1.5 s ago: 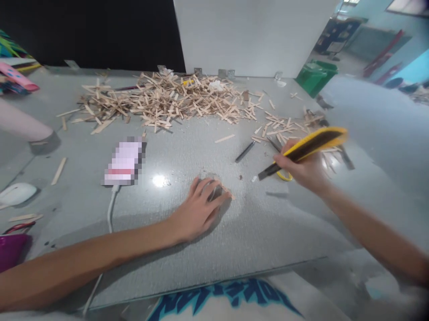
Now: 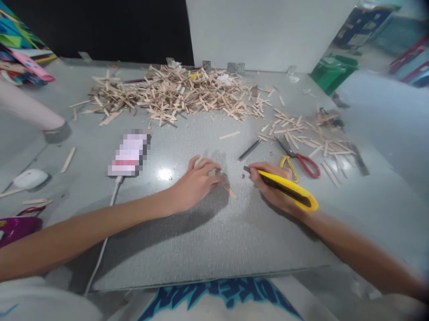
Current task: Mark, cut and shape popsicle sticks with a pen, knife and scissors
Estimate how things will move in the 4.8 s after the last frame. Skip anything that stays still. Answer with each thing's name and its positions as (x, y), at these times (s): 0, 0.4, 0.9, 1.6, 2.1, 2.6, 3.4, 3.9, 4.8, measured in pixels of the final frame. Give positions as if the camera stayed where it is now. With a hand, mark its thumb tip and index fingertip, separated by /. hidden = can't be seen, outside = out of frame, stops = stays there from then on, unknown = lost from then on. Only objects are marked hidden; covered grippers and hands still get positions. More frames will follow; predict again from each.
yellow utility knife: (284, 185) (279, 185) (276, 187) (280, 189) (278, 189) (277, 187) stops
popsicle stick: (229, 189) (227, 180) (200, 144) (225, 150) (204, 135) (189, 157) (223, 195) stops
left hand: (215, 179)/(222, 180) (218, 191)/(216, 199) (194, 146)/(189, 152) (219, 152)/(216, 155) (197, 130)/(194, 133) (186, 163)/(181, 168) (214, 186)/(212, 192) (218, 166)/(197, 183) (184, 127)/(218, 133)

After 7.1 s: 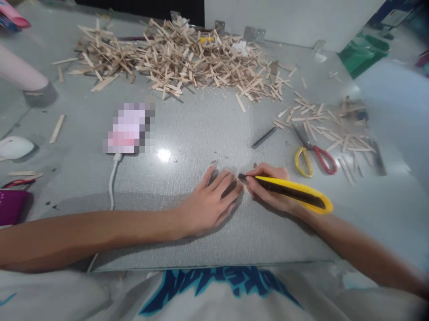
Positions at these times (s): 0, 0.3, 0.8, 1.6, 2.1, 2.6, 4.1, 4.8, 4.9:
yellow utility knife: (290, 190) (288, 192) (286, 192) (284, 200) (286, 200) (291, 202) (286, 201) (290, 202) (291, 204)
left hand: (232, 204)/(242, 186) (234, 204)/(246, 187) (235, 205)/(246, 186) (238, 213)/(247, 193) (237, 209)/(248, 192) (237, 210)/(252, 192) stops
right hand: (245, 179)/(249, 183) (246, 181)/(248, 183) (245, 181)/(247, 183) (245, 182)/(249, 190) (247, 182)/(251, 190) stops

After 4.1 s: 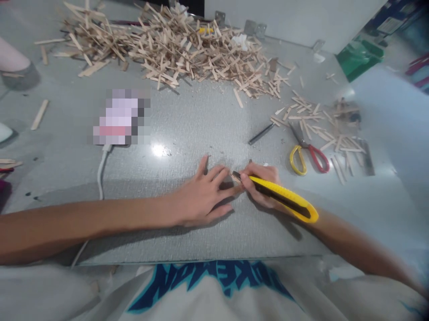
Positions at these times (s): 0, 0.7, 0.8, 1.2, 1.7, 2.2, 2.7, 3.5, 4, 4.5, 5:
yellow utility knife: (280, 196) (284, 197) (284, 199) (284, 196) (282, 193) (281, 194) (284, 193) (288, 189) (295, 188) (284, 187) (285, 191)

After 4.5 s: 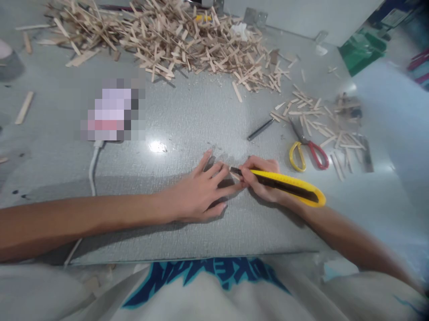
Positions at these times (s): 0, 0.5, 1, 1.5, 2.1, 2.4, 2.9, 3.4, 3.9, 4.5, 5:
yellow utility knife: (283, 185) (284, 188) (287, 187) (280, 188) (273, 179) (278, 170) (281, 163) (261, 179) (253, 184) (251, 186) (249, 184)
popsicle stick: (235, 177) (234, 178) (234, 178) (234, 176) (226, 176) (221, 176) (222, 171) (222, 179) (223, 178) (226, 179) (227, 178)
left hand: (225, 203)/(245, 185) (226, 202)/(246, 183) (226, 201)/(247, 182) (226, 202)/(243, 182) (212, 184)/(226, 170) (200, 175)/(208, 175) (214, 173)/(214, 178) (215, 176)/(210, 185) stops
right hand: (241, 170)/(244, 178) (241, 172)/(246, 182) (243, 172)/(248, 184) (243, 175)/(241, 181) (265, 156)/(257, 161) (289, 142)/(278, 140) (281, 162)/(282, 172) (259, 186)/(263, 187) (252, 190)/(259, 190) (255, 187)/(263, 190) (261, 184)/(261, 189)

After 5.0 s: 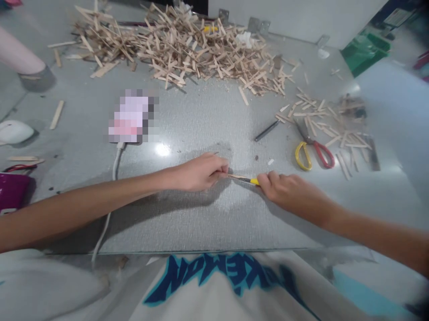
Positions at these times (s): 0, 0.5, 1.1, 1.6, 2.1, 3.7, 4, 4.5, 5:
yellow utility knife: (257, 182) (256, 180) (249, 188) (261, 171) (261, 179) hidden (281, 176) (267, 182) (262, 185)
popsicle stick: (236, 177) (235, 176) (234, 175) (233, 162) (228, 157) (228, 150) (227, 165) (232, 171) (230, 171)
left hand: (224, 175)/(219, 181) (224, 174)/(219, 182) (225, 174)/(219, 181) (234, 163)/(230, 170) (236, 173)/(242, 153) (234, 156)/(232, 167) (234, 160)/(227, 161) (228, 162)/(220, 178) (228, 164)/(219, 180)
right hand: (269, 182)/(269, 187) (268, 181)/(267, 188) (262, 191)/(261, 195) (256, 179)/(263, 180) (253, 182)/(272, 201) unknown

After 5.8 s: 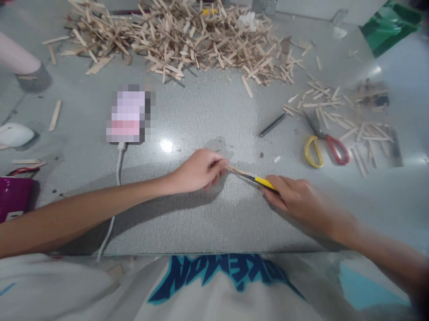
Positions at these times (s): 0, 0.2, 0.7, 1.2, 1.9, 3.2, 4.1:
yellow utility knife: (267, 185) (266, 183) (262, 182) (255, 182) (257, 171) (249, 176) (265, 179)
popsicle stick: (234, 169) (234, 170) (236, 169) (236, 171) (233, 165) (233, 162) (228, 176)
left hand: (230, 162)/(221, 179) (229, 163)/(221, 179) (228, 165)/(218, 181) (228, 165)/(218, 181) (226, 164)/(217, 178) (226, 162)/(217, 177) (237, 178)/(232, 163)
right hand: (267, 191)/(267, 190) (265, 190)/(269, 191) (266, 185)/(273, 189) (273, 181)/(272, 188) (270, 172)/(268, 177) (266, 174)/(264, 175) (256, 184)/(271, 196)

